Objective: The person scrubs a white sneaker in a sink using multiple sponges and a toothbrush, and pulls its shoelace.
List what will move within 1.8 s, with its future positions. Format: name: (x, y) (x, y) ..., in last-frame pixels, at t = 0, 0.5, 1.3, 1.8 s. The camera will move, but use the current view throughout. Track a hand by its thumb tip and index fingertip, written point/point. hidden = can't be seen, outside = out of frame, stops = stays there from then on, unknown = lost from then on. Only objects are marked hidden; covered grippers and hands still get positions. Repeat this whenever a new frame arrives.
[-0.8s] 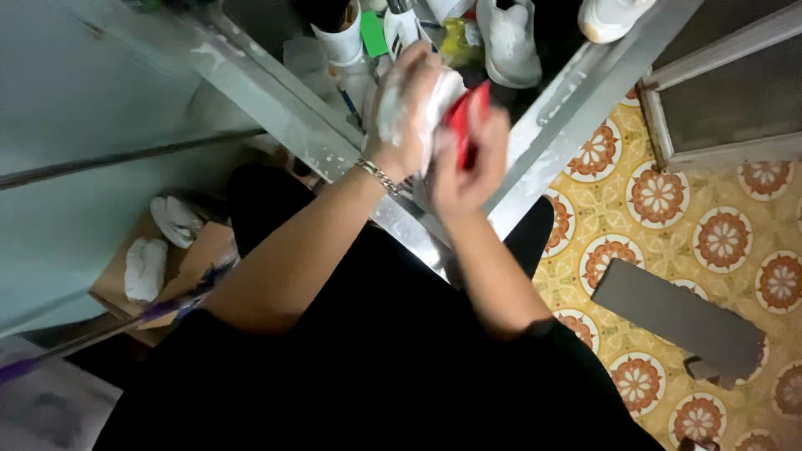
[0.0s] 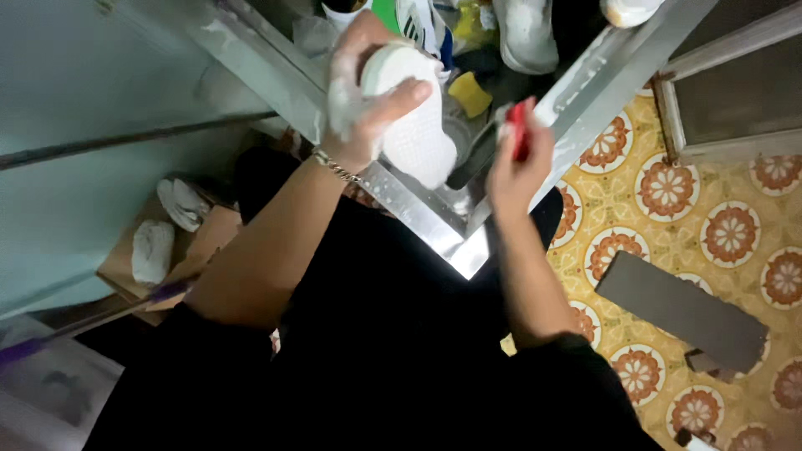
white sneaker with black stripes: (411, 119) (365, 127) (386, 143) (386, 145)
red sponge: (516, 129) (495, 125) (457, 117) (430, 143)
left hand: (431, 87)/(407, 55) (334, 186)/(319, 166) (386, 189)/(380, 154) (389, 186)/(391, 168)
right hand: (502, 130)/(510, 128) (433, 145)/(435, 143) (447, 138)/(441, 103) (420, 163)/(432, 126)

